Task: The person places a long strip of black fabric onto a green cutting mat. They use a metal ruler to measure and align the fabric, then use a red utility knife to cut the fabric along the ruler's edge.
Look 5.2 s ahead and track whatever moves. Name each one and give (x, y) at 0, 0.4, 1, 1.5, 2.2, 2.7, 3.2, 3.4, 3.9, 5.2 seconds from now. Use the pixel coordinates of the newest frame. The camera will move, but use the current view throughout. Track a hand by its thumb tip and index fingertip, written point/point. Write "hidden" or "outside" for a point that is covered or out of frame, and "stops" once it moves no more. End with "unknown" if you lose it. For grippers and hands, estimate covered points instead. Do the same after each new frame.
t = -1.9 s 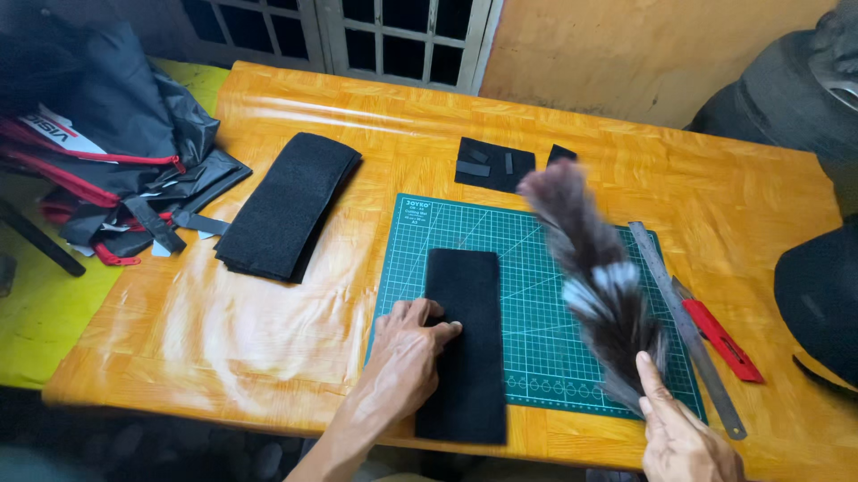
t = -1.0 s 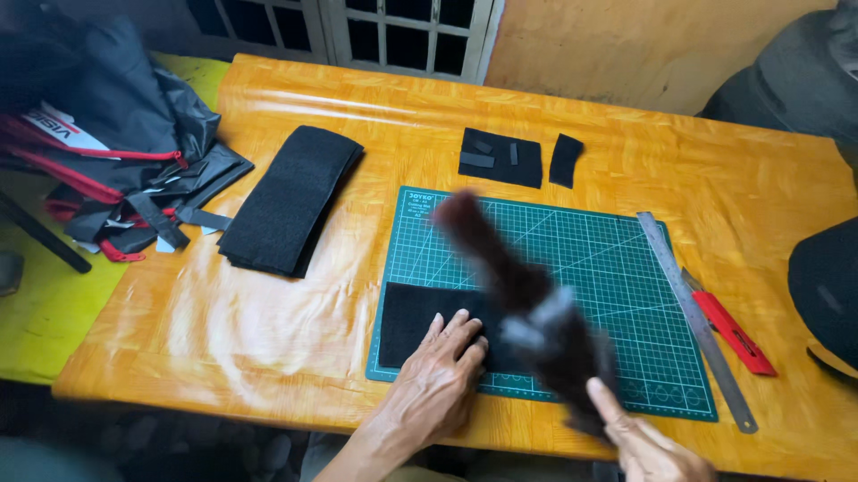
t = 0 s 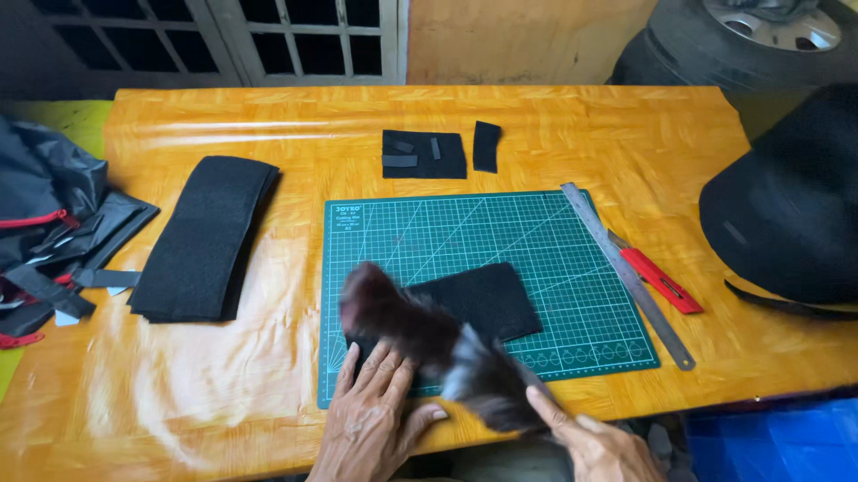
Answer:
feather duster: (456, 356) (582, 277) (453, 245) (628, 256) (533, 287) (498, 298) (474, 346) (566, 297) (629, 259) (510, 290)
rectangular black fabric piece: (463, 305) (437, 368) (398, 391) (402, 357) (413, 363) (400, 332) (399, 322) (416, 322) (424, 341) (376, 302)
left hand: (445, 409)/(414, 361) (410, 447)/(406, 404) (321, 418)/(318, 385) (360, 368)/(348, 340) (395, 363)/(431, 329) (414, 357)/(362, 332) (420, 351)/(367, 329) (417, 376)/(386, 313) (394, 312)/(397, 309) (399, 343)/(376, 290)
right hand: (579, 447)/(533, 385) (631, 397)/(618, 335) (542, 344)/(539, 374) (662, 397)/(653, 365) (610, 403)/(600, 360) (593, 409)/(563, 376) (602, 451)/(551, 401) (634, 419)/(610, 369) (689, 411)/(676, 367) (596, 395)/(570, 358)

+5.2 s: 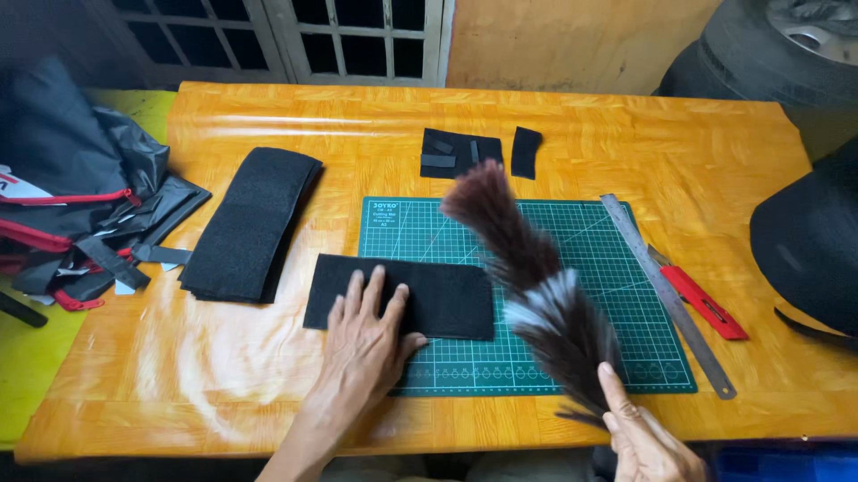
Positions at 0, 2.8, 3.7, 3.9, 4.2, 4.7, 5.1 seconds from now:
feather duster: (543, 297) (590, 256) (717, 143) (658, 132) (642, 151) (653, 159) (653, 159)
rectangular black fabric piece: (409, 299) (269, 205) (272, 212) stops
left hand: (427, 340)/(409, 287) (304, 199)/(290, 160) (450, 340)/(452, 275) (459, 354)/(461, 289) (462, 355)/(465, 290) (462, 365)/(473, 305) outside/(559, 387)
right hand: (627, 411)/(602, 372) (629, 367)/(624, 320) (774, 261)/(772, 213) (730, 211)/(717, 169) (697, 220)/(692, 192) (703, 311)/(697, 273) (725, 312)/(724, 273)

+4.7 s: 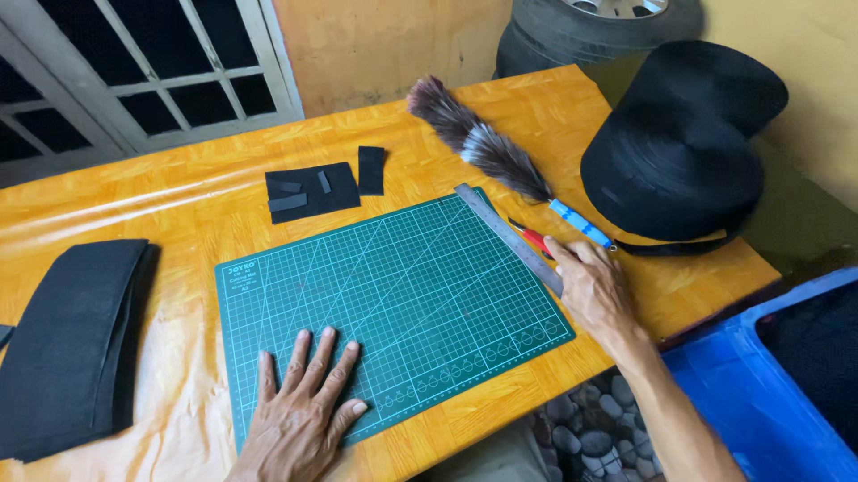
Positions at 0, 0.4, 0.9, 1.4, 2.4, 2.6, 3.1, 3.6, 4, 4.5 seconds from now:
roll of black fabric strip: (670, 174) (670, 174) (670, 174) (670, 174) (701, 171) (702, 176) (698, 181) (693, 182) (698, 183) (719, 196)
metal ruler: (520, 249) (520, 249) (520, 249) (520, 249) (520, 249) (520, 249) (540, 263) (512, 253) (488, 230) (485, 227)
red utility knife: (535, 240) (535, 240) (535, 240) (535, 240) (535, 240) (535, 240) (570, 263) (547, 248) stops
left hand: (364, 409)/(354, 346) outside/(446, 400) outside/(613, 464) (661, 297)/(656, 260) (646, 208)/(630, 185) (633, 287)/(627, 244) (572, 264)/(568, 234) (517, 244)/(486, 222) (485, 228)/(475, 194) (629, 418)/(593, 346)
right hand: (561, 270)/(546, 239) (576, 266)/(565, 233) (575, 265)/(566, 242) (580, 265)/(584, 249) (727, 321)/(732, 331) (711, 331)/(715, 341) (647, 342)/(652, 349) (641, 346)/(641, 344) (645, 353)/(649, 355) (564, 379)/(572, 379)

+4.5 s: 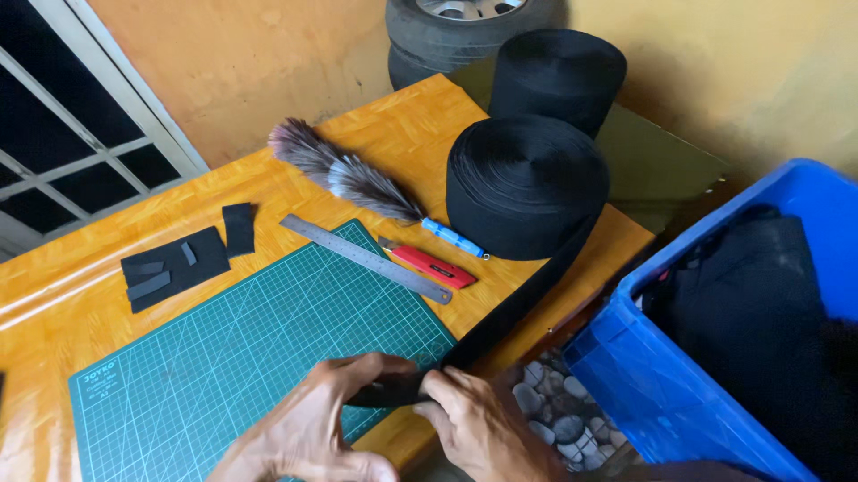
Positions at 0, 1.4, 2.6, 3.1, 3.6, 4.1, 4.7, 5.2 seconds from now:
roll of black fabric strip: (527, 187) (509, 188) (498, 190) (335, 417) (324, 404) (301, 418) (308, 410) (354, 378)
left hand: (402, 462)/(419, 373) (218, 476)/(214, 462) outside outside outside outside outside/(187, 453) outside/(206, 444)
right hand: (421, 407)/(428, 406) (484, 195)/(497, 168) (483, 171)/(502, 153) (412, 303)/(426, 297) (397, 305)/(412, 291) (296, 426)/(301, 355) (286, 428)/(295, 352) (510, 207)/(506, 172)

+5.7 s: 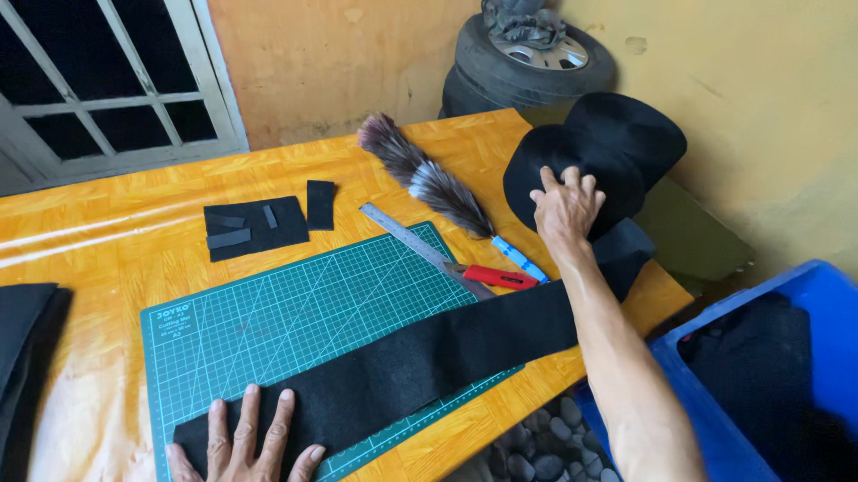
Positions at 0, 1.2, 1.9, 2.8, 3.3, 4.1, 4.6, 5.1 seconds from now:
roll of black fabric strip: (429, 359) (328, 413) (321, 407) (348, 398) (376, 396) (378, 410) (374, 424) (347, 440)
left hand: (318, 447)/(286, 396) (291, 468)/(260, 410) outside/(264, 430) outside/(223, 430) outside/(217, 439) outside/(198, 464) outside/(194, 477) outside
right hand: (535, 197)/(543, 176) (339, 425)/(334, 364) (333, 422)/(328, 360) (323, 424)/(324, 357) (342, 415)/(348, 353) (365, 386)/(374, 332) (362, 405)/(367, 340) (366, 415)/(366, 345)

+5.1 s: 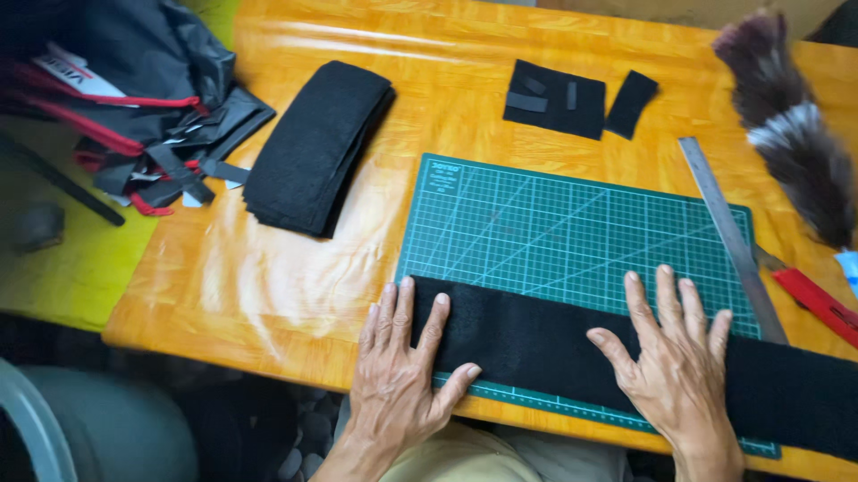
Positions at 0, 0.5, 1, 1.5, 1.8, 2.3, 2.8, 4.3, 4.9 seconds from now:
roll of black fabric strip: (576, 351) (566, 344) (566, 338) (567, 342) (570, 335) (565, 335) (564, 331) (551, 326) (551, 325)
left hand: (475, 368)/(444, 298) (472, 365)/(444, 301) (464, 349)/(435, 293) (440, 342)/(431, 294) (440, 332)/(429, 285) (440, 333)/(428, 286) (457, 332)/(436, 283) (492, 344)/(459, 280) (511, 334)/(456, 268)
right hand: (592, 339)/(628, 276) (572, 369)/(590, 307) (572, 359)/(586, 301) (572, 367)/(591, 314) (571, 359)/(588, 304) (571, 362)/(590, 311) (571, 356)/(593, 310) (586, 348)/(612, 303) (580, 349)/(604, 297)

